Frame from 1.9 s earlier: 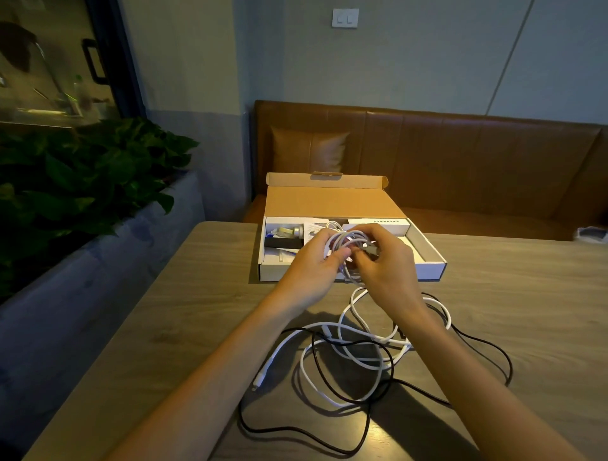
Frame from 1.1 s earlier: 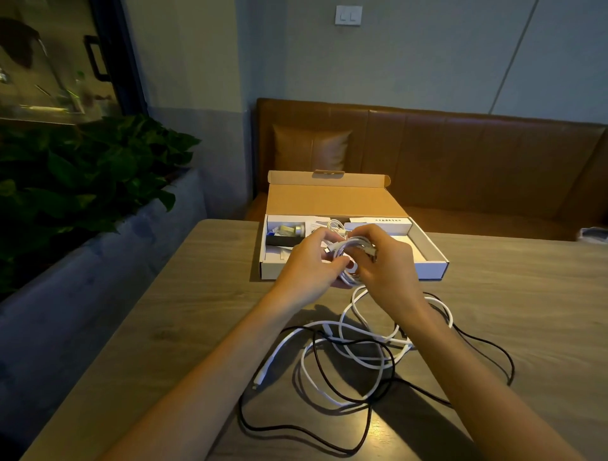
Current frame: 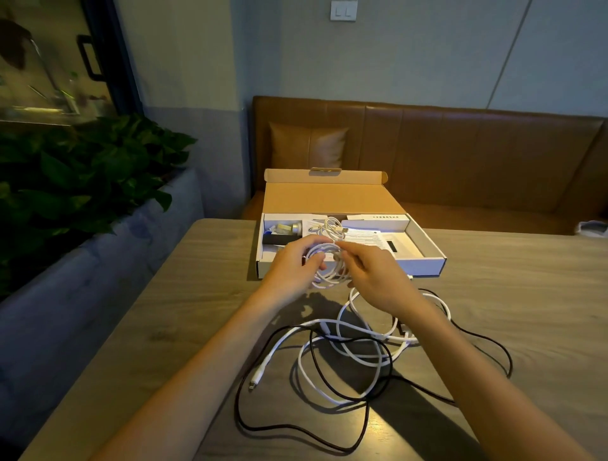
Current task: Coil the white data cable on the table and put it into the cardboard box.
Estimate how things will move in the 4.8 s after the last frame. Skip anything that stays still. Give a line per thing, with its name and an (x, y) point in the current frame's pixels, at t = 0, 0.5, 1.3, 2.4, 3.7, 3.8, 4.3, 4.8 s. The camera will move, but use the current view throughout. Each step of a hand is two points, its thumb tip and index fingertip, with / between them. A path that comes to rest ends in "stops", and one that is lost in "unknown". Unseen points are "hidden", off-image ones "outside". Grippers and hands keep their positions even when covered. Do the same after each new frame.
white data cable: (326, 263) (326, 264) (330, 272) (330, 250) (319, 266) (323, 267) (335, 258) (337, 262)
left hand: (326, 251)/(335, 239) (317, 236)/(327, 236) (332, 248)/(338, 248) (312, 221)/(336, 242) (312, 222)/(331, 247) (310, 220)/(330, 244) (353, 246)/(345, 242) (338, 240)/(342, 242)
right hand: (341, 252)/(331, 240) (337, 254)/(329, 248) (331, 260)/(342, 265) (340, 237)/(351, 246) (329, 255)/(317, 248) (327, 254)/(318, 247) (345, 252)/(341, 244) (337, 251)/(340, 243)

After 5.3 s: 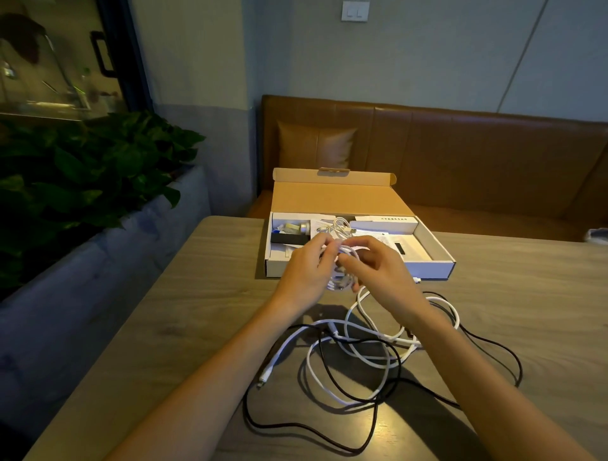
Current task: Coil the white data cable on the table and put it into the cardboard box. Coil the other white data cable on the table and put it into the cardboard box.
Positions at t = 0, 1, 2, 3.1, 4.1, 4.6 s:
white data cable: (343, 266) (366, 242) (380, 235) stops
white data cable: (371, 333) (371, 333) (371, 333) (379, 334) (431, 349) (397, 338)
left hand: (338, 240)/(341, 252) (354, 234)/(354, 230) (372, 222)/(369, 223) (367, 304)/(361, 290) (346, 213)/(349, 220) (321, 206)/(343, 211)
right hand: (341, 254)/(341, 239) (375, 232)/(382, 225) (388, 226)/(391, 229) (369, 276)/(386, 278) (355, 208)/(350, 206) (329, 282)/(327, 281)

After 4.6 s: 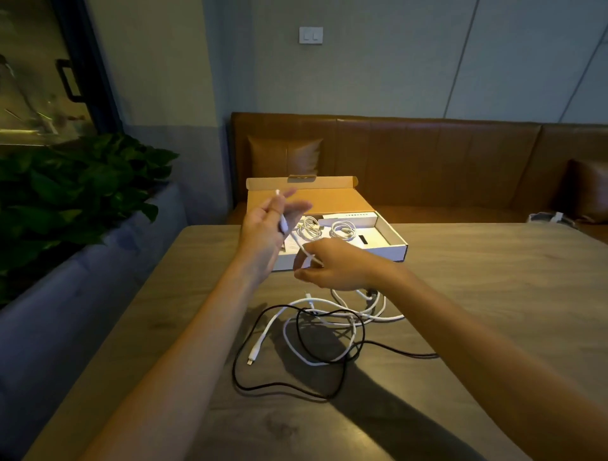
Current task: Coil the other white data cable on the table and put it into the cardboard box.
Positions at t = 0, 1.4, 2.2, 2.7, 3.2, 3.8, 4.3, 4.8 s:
white data cable: (347, 293) (306, 246) (308, 234) (307, 234) (301, 230) (306, 236) (309, 232) (306, 238)
left hand: (285, 202)/(304, 205) (290, 209)/(304, 205) (295, 208)/(309, 201) (300, 229)/(303, 247) (283, 214)/(294, 226) (301, 222)/(312, 227) (302, 218)/(311, 232) (301, 226)/(304, 225)
right hand: (298, 264)/(296, 265) (305, 254)/(301, 260) (305, 244)/(295, 259) (308, 231)/(309, 231) (315, 231)/(301, 230) (315, 230)/(310, 222) (316, 237)/(307, 227) (314, 241)/(317, 223)

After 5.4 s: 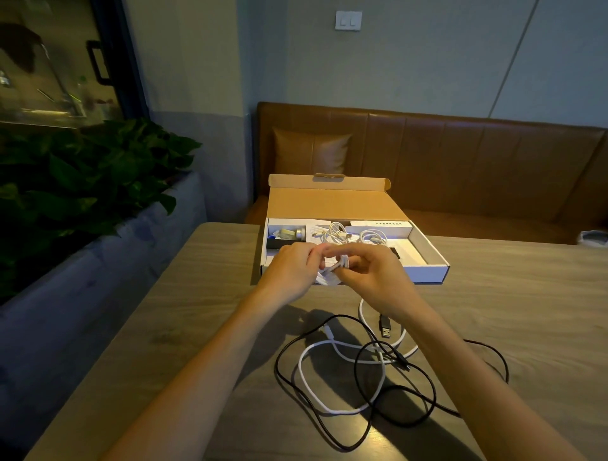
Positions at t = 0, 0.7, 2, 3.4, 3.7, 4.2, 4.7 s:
white data cable: (332, 266) (330, 261) (322, 242) (351, 250) (346, 251) (333, 247) (336, 256)
left hand: (323, 241)/(327, 265) (322, 238)/(326, 257) (307, 225)/(311, 227) (326, 244)/(333, 247) (337, 248)/(330, 239) (326, 239)/(320, 230) (332, 249)/(326, 239)
right hand: (336, 268)/(322, 256) (334, 270)/(330, 263) (341, 255)/(342, 255) (368, 253)/(364, 250) (359, 254)/(358, 251) (346, 251)/(350, 248) (336, 265)/(337, 258)

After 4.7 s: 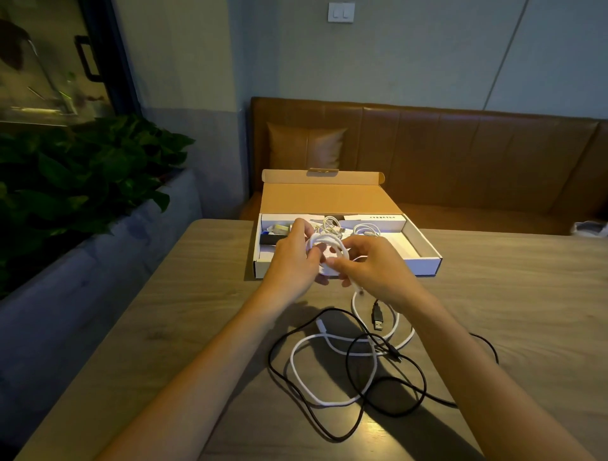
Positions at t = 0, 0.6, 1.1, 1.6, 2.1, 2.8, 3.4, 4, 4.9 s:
white data cable: (327, 250) (376, 224) (391, 237) (393, 241) stops
white data cable: (359, 355) (359, 355) (359, 355) (359, 355) (360, 342) (364, 346) (370, 322) (346, 286) (346, 237)
black USB cable: (371, 378) (371, 378) (371, 378) (371, 378) (371, 378) (371, 378) (373, 382) (367, 381) (379, 354)
left hand: (323, 243)/(317, 233) (370, 233)/(362, 214) (386, 238)/(382, 229) (391, 223)/(389, 224) (385, 277)/(387, 281) (357, 238)/(378, 250) (328, 234)/(342, 242) (307, 214)/(331, 209) (324, 212)/(353, 212)
right hand: (327, 259)/(328, 252) (388, 223)/(386, 217) (400, 238)/(405, 230) (395, 224)/(399, 222) (381, 300)/(387, 298) (364, 239)/(362, 242) (331, 269)/(328, 276) (341, 281)/(332, 274) (355, 252)/(346, 264)

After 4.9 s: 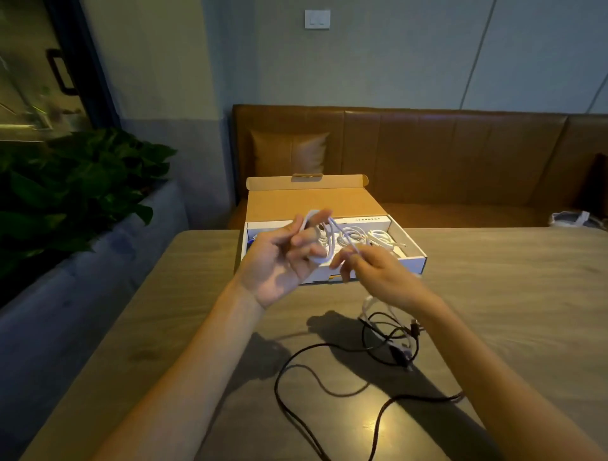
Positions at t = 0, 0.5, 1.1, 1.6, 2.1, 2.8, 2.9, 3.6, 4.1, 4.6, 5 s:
white data cable: (331, 242) (326, 276) (313, 259) (309, 243) (307, 233) (317, 260) (312, 247) (307, 247) (317, 262) (337, 258) (326, 260)
black USB cable: (371, 356) (372, 342) (358, 332) (351, 342) (350, 346) (361, 328) (355, 327) (329, 347) stops
left hand: (307, 220)/(335, 218) (321, 256)/(320, 272) (305, 237)/(293, 252) (285, 210)/(284, 233) (280, 210)/(299, 216) (307, 233)/(324, 256) (298, 226)/(321, 240) (302, 226)/(320, 240) (306, 221)/(318, 255) (333, 259)/(338, 245) (325, 261)/(332, 247)
right hand: (341, 257)/(333, 269) (327, 276)/(322, 270) (330, 255)/(328, 240) (321, 272)/(310, 266) (329, 250)/(317, 264) (338, 239)/(335, 242) (340, 244)/(331, 249) (308, 267)/(309, 269) (310, 262)/(318, 256) (331, 252)/(338, 248) (329, 261)/(325, 253)

